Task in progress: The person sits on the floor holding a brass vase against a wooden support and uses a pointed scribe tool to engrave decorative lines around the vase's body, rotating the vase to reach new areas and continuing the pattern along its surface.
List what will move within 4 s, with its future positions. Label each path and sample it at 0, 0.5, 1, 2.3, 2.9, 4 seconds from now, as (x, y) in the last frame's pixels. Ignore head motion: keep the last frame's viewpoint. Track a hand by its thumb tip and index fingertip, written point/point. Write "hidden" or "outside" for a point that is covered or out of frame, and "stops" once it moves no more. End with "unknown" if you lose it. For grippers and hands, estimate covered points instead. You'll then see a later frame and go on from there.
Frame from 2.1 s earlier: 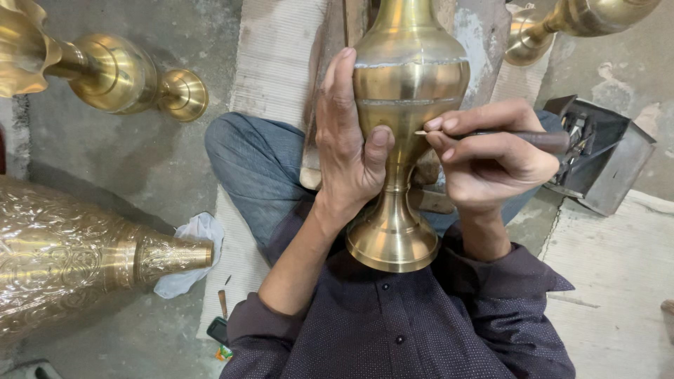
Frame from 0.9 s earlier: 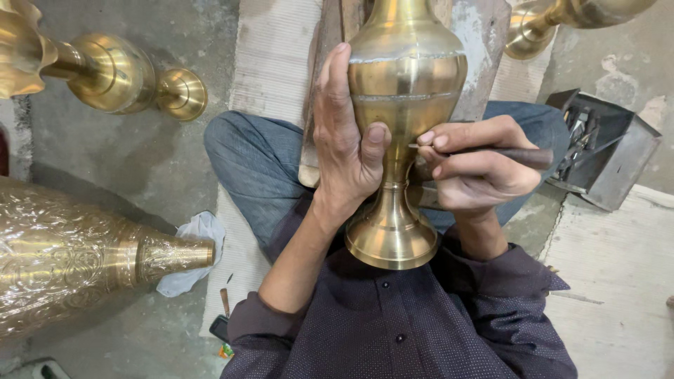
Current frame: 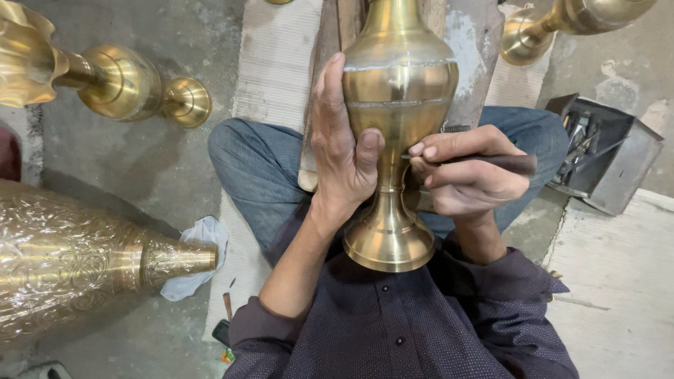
brass vase with fluted rim and silver band: (399, 82) (393, 78) (403, 96) (401, 110) (397, 115) (397, 117)
pointed scribe with dark handle: (474, 161) (471, 158) (469, 157) (460, 150) (507, 103) (509, 100)
left hand: (375, 134)/(335, 65) (392, 140)/(330, 57) (428, 165)/(348, 90) (422, 183)/(337, 111) (422, 188)/(329, 117) (424, 186)/(331, 121)
right hand: (412, 156)/(428, 172) (427, 178)/(450, 109) (433, 176)/(449, 120) (434, 171)/(432, 127) (440, 121)/(470, 69) (440, 115)/(448, 107)

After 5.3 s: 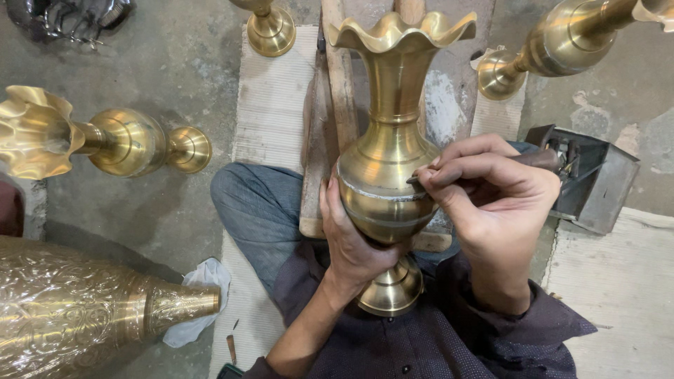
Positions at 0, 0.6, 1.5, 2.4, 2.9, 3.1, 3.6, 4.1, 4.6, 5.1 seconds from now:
brass vase with fluted rim and silver band: (390, 174) (391, 174) (392, 173) (392, 172) (390, 160) (389, 156) (389, 154) (390, 151) (389, 146) (388, 143)
pointed scribe with dark handle: (487, 168) (488, 173) (489, 180) (489, 185) (489, 172) (488, 166) (488, 172) (486, 178) stops
left hand: (416, 231)/(334, 181) (419, 231)/(334, 184) (419, 232)/(331, 182) (422, 228)/(330, 176) (421, 220)/(328, 162) (422, 221)/(325, 158) (425, 217)/(323, 156) (425, 216)/(320, 158) (424, 213)/(320, 149) (417, 212)/(321, 147)
right hand: (426, 176)/(435, 178) (426, 179)/(435, 185) (424, 182)/(437, 192) (426, 185)/(438, 208) (424, 169)/(436, 188) (423, 168)/(434, 186) (420, 172)/(435, 194) (419, 173)/(436, 196) (418, 168)/(432, 188) (415, 171)/(430, 193)

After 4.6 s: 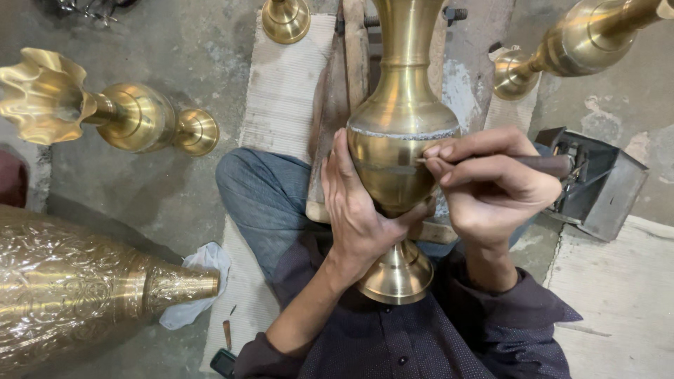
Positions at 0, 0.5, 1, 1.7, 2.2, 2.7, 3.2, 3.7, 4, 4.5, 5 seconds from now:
pointed scribe with dark handle: (497, 163) (496, 164) (494, 168) (493, 166) (493, 169) (488, 176) (488, 180) (488, 182) (486, 191) (483, 195) (481, 198)
right hand: (432, 151)/(445, 171) (429, 154)/(443, 176) (429, 152)/(443, 177) (429, 154)/(445, 176) (429, 159)/(442, 180) (426, 169)/(440, 187) (426, 172)/(440, 193) (426, 171)/(440, 193) (425, 182)/(440, 199) (422, 185)/(436, 204) (422, 187)/(436, 206)

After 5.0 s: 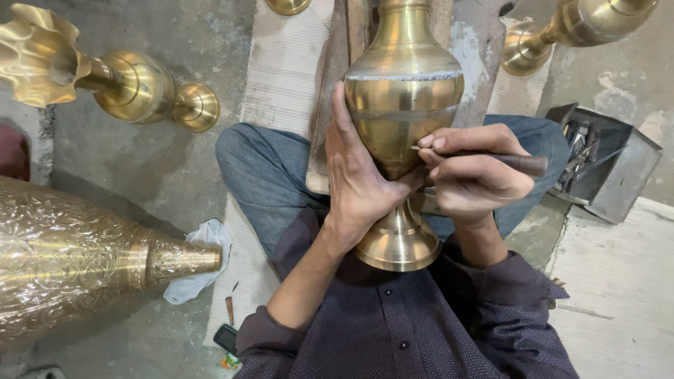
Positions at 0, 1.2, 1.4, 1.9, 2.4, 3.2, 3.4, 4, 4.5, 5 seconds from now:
brass vase with fluted rim and silver band: (403, 82) (403, 83) (402, 81) (407, 106) (407, 130) (402, 131) (404, 131) (402, 133) (402, 118) (402, 118)
pointed scribe with dark handle: (482, 157) (476, 172) (474, 171) (486, 165) (481, 175) (490, 175) (483, 171) (471, 170) stops
left hand: (432, 168)/(330, 82) (424, 170)/(330, 83) (426, 171)/(331, 84) (427, 180)/(343, 108) (424, 191)/(358, 145) (423, 199)/(340, 139) (415, 197)/(346, 152) (417, 197)/(345, 152) (415, 198)/(336, 131) (414, 196)/(332, 123)
right hand: (422, 148)/(435, 166) (416, 159)/(431, 178) (418, 162)/(431, 180) (442, 168)/(464, 122) (440, 187)/(453, 147) (444, 188)/(460, 144) (445, 188)/(450, 132) (432, 193)/(445, 135) (430, 186)/(454, 127) (426, 185)/(452, 130)

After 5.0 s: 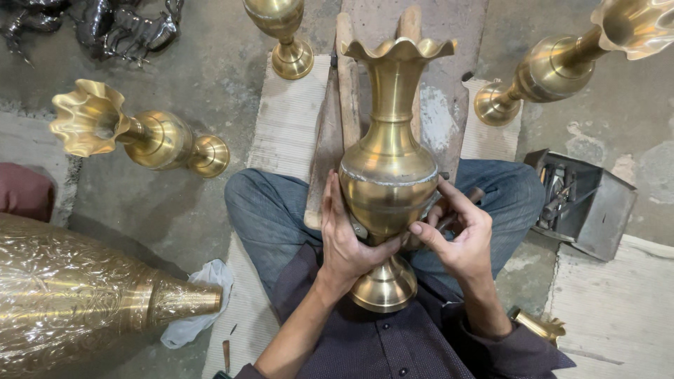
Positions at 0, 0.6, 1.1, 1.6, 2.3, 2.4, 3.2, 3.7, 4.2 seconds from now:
brass vase with fluted rim and silver band: (389, 168) (389, 164) (387, 151) stops
pointed scribe with dark handle: (453, 216) (454, 211) (452, 200) (451, 201) (450, 201) (450, 201) (446, 202) stops
left hand: (403, 236)/(328, 173) (402, 237)/(328, 171) (399, 223)/(328, 154) stops
right hand: (413, 226)/(433, 178) (413, 222)/(432, 176) (410, 206)/(432, 161) stops

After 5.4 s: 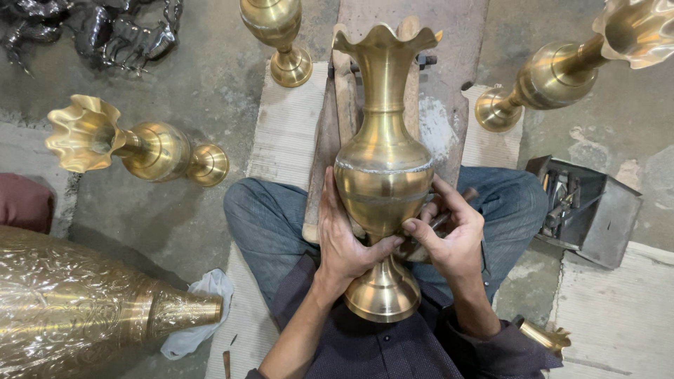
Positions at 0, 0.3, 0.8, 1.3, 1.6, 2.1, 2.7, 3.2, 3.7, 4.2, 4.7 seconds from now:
brass vase with fluted rim and silver band: (383, 163) (384, 164) (383, 164) (383, 162) (383, 161) (383, 160) (382, 159) (382, 159) (381, 161) (382, 163) (385, 180)
pointed scribe with dark handle: (443, 216) (444, 216) (443, 216) (443, 215) (443, 215) (443, 215) (440, 205) (440, 206) (457, 220) (459, 250) (446, 282)
left hand: (401, 240)/(322, 169) (400, 240)/(322, 169) (401, 239)/(324, 169) (399, 239)/(323, 168) (400, 239)/(324, 169) (401, 237)/(323, 169) (406, 232)/(374, 207) (404, 232)/(373, 205) (407, 234)/(330, 168) (349, 165)/(333, 113) (390, 127)/(386, 91)
right hand: (406, 221)/(427, 175) (405, 222)/(428, 175) (406, 221)/(428, 175) (406, 220)/(428, 174) (406, 220)/(428, 174) (407, 219)/(427, 173) (410, 211)/(426, 169) (408, 212)/(424, 168) (444, 210)/(438, 180) (447, 255)/(467, 209) (415, 293)/(420, 284)

